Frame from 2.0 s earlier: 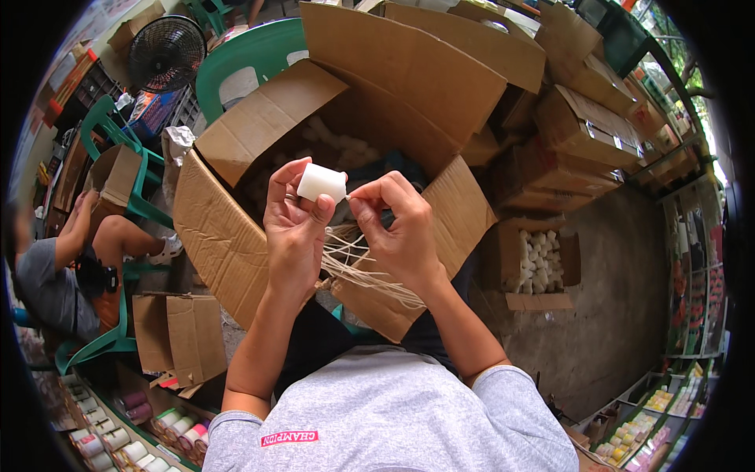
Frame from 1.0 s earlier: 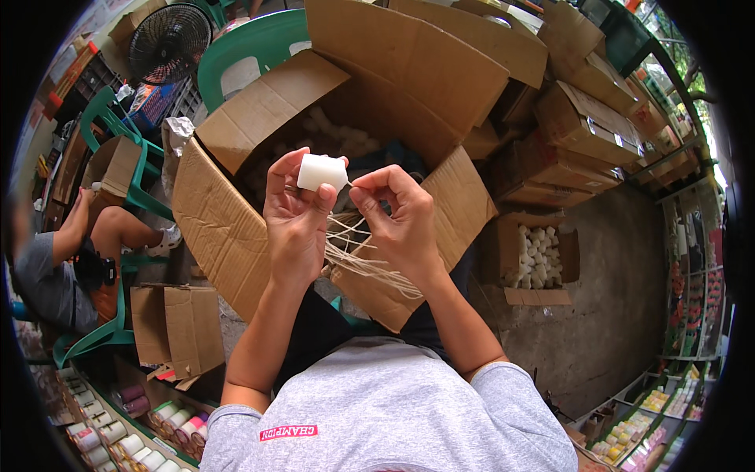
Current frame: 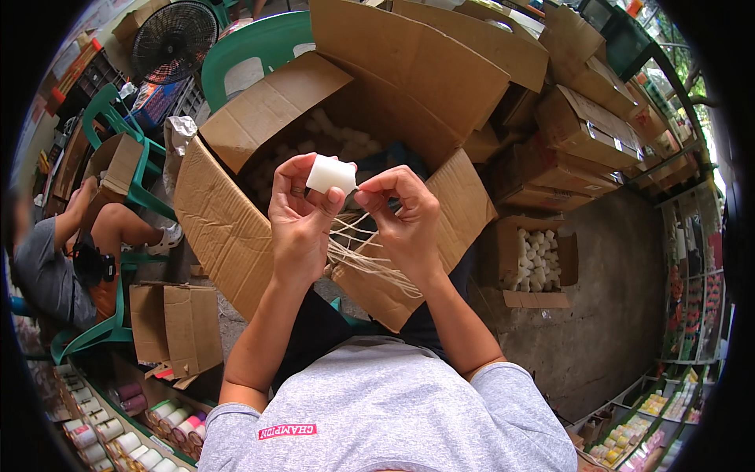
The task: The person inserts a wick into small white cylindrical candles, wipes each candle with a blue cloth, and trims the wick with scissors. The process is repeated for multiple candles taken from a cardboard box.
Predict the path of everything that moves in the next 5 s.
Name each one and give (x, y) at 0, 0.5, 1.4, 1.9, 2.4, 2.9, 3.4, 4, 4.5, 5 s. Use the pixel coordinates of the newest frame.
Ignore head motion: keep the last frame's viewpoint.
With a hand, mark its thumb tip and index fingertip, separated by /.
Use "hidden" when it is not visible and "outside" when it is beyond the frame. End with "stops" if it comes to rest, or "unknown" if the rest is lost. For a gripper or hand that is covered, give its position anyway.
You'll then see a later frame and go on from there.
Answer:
small white candle: (332, 176) (338, 179) (342, 194) (342, 201) (350, 194) (348, 201) (349, 193) (327, 189) (349, 200) (343, 190)
bundle of white wick string: (360, 256) (363, 256) (380, 264) (380, 261) (381, 264) (380, 262) (375, 264) (372, 263) (373, 262) (379, 263)
left hand: (339, 189)/(314, 157) (355, 201)/(323, 157) (351, 211)/(337, 156) (341, 206)/(345, 176) (347, 166)/(356, 163) (349, 169)/(351, 169) (355, 165)/(344, 165) (347, 173)/(345, 173) (346, 163)/(349, 157) (326, 145)/(341, 154)
right hand: (359, 195)/(366, 190) (361, 195)/(365, 198) (361, 173)/(350, 166) (384, 151)/(383, 144) (380, 182)/(377, 176) (366, 174)/(372, 161) (361, 177)/(366, 165) (356, 168)/(353, 176) (361, 179)/(361, 180) (360, 174)/(364, 177)

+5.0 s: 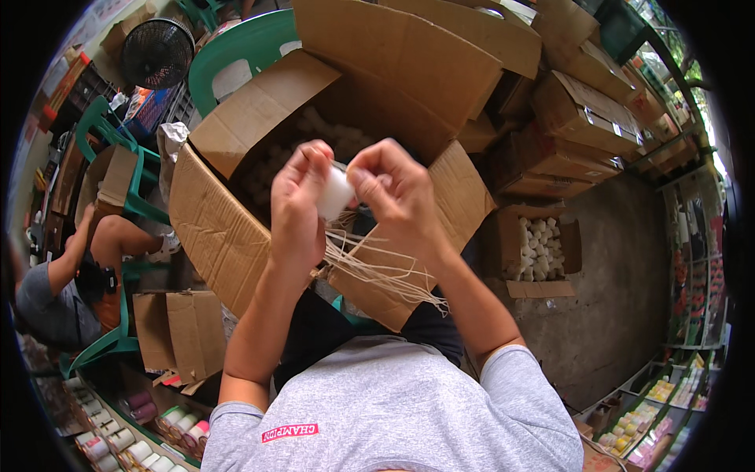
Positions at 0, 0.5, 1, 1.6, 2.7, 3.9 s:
small white candle: (334, 192) (281, 120) (287, 160) (319, 168) (325, 197) (277, 154)
bundle of white wick string: (375, 265) (356, 251) (348, 252) (372, 246) (371, 243) (337, 245)
blue-handled scissors: hidden hidden hidden hidden (421, 142) (350, 206)
left hand: (313, 146)/(329, 154) (269, 117)/(289, 111) (276, 157)/(299, 154) (312, 168)/(333, 162) (331, 206)/(332, 185) (262, 161)/(280, 141)
right hand: (350, 174)/(355, 176) (332, 168)/(331, 169) (339, 174)/(345, 170) (382, 202)/(379, 192) (374, 169)/(403, 111) (364, 176)/(325, 204)

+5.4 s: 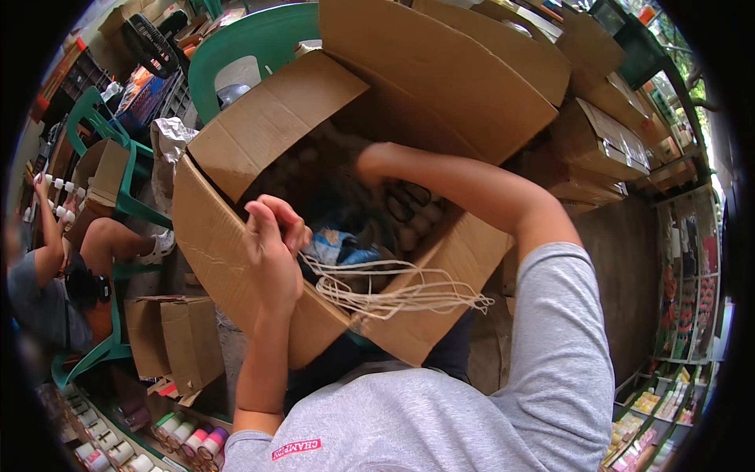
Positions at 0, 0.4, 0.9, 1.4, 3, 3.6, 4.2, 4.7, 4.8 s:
small white candle: hidden hidden (348, 203) (364, 228) (341, 197) (315, 205) (331, 204) (345, 213) (349, 218)
small white candle: hidden hidden (370, 183) (406, 208) hidden hidden hidden hidden hidden
bundle of white wick string: (392, 290) (366, 298) (400, 295) stops
blue patterned cloth: (348, 234) (348, 234) (348, 234) (348, 234) (348, 234) (346, 242) (389, 174) (393, 213) (396, 216)
left hand: (251, 201)/(289, 218) (298, 214)/(312, 218) (343, 213)/(318, 181) (377, 241)/(363, 225) (351, 205)/(331, 192) (297, 196)/(316, 196) (315, 199)/(318, 199) (333, 198)/(354, 215) (342, 203)/(360, 212)
right hand: (376, 188)/(374, 182) (339, 161)/(337, 152) (364, 173)/(367, 173) (397, 201)/(389, 209) (353, 175)/(338, 183) (343, 237)/(315, 224) (397, 156)/(378, 161) (358, 220)/(357, 209) (367, 215)/(371, 211)

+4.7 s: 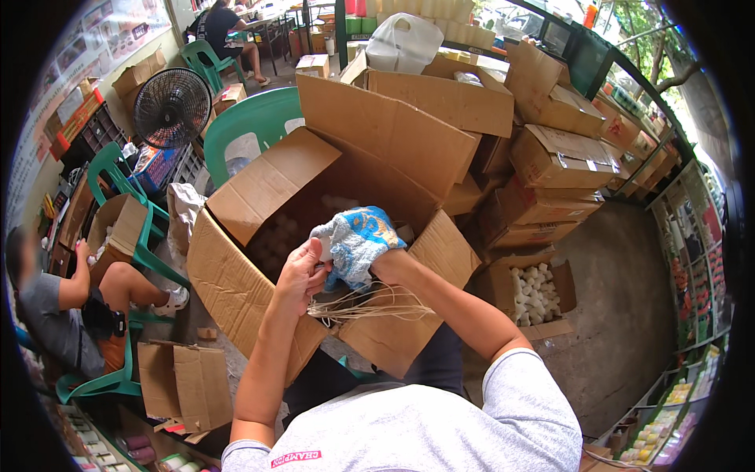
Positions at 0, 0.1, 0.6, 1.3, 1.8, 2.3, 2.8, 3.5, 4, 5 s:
small white candle: (321, 247) (324, 250) (331, 249) (329, 254) (330, 252) (331, 249) (332, 246) (345, 250) (326, 247) (272, 234)
bundle of white wick string: (372, 308) (372, 308) (372, 308) (372, 308) (372, 308) (372, 308) (372, 308) (372, 308) (372, 308) (356, 307)
blue patterned cloth: (356, 243) (357, 243) (359, 246) (356, 247) (359, 238) (361, 241) (362, 245) (367, 249) (351, 246) (371, 233)
left hand: (311, 235)/(329, 249) (316, 238)/(333, 246) (309, 237)/(329, 244) (324, 241)/(336, 243) (336, 240)/(321, 225) (352, 266)/(336, 244) (350, 258)/(329, 229) (351, 259)/(345, 231) (329, 242)/(333, 241) (248, 230)/(287, 230)
right hand: (328, 248)/(328, 241) (333, 242)/(337, 240) (343, 234)/(334, 228) (338, 237)/(336, 233) (350, 233)/(340, 233) (359, 218)/(346, 219) (343, 232)/(340, 230) (348, 226)/(342, 238) (330, 242)/(333, 241) (311, 275)/(314, 261)

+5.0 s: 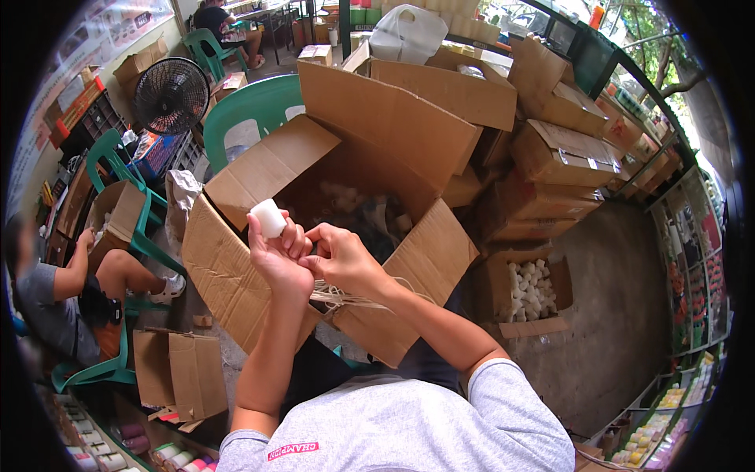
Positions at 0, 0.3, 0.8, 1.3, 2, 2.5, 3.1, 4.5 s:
small white candle: (268, 218) (272, 208) (290, 221) (285, 222) (303, 231) (324, 260) (329, 266) (333, 269)
bundle of white wick string: (352, 295) (343, 289) (332, 291) (330, 289) (344, 294) (362, 298) (353, 297) (360, 299)
left hand: (244, 214)/(283, 215) (250, 205)/(289, 199) (265, 218)/(294, 210) (262, 224)/(284, 215) (291, 231)/(292, 214) (321, 243)/(334, 242) (332, 238)/(337, 245) (335, 245)/(328, 244)
right hand: (306, 261)/(310, 248) (331, 250)/(331, 249) (322, 245)/(328, 245) (321, 242)/(329, 244) (323, 244)/(330, 233) (350, 236)/(337, 231) (351, 243)/(349, 243) (342, 251)/(345, 245)

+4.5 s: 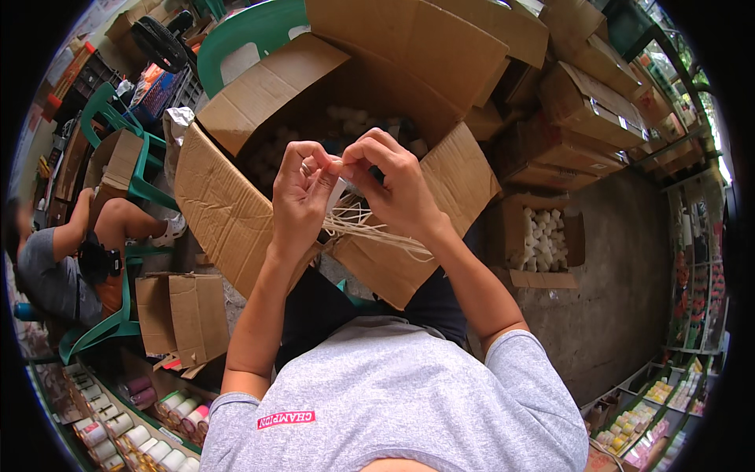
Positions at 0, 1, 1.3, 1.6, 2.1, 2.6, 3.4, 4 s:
small white candle: (335, 191) (331, 199) (333, 194) (326, 187) (271, 134) (289, 139) (325, 149) (335, 166)
blue-handled scissors: hidden hidden hidden hidden hidden hidden (392, 68) (396, 117)
left hand: (338, 164)/(330, 162) (326, 158)/(326, 161) (329, 150)/(333, 151) (306, 142)/(316, 145) (261, 131)/(278, 118) (267, 142)/(293, 125) (329, 151)/(335, 138) (338, 169)/(338, 153)
right hand: (347, 171)/(350, 164) (340, 175)/(342, 169) (343, 167)/(348, 164) (328, 164)/(336, 161) (336, 172)/(334, 173) (363, 134)/(354, 131) (393, 88)/(394, 58) (373, 138)/(391, 83)

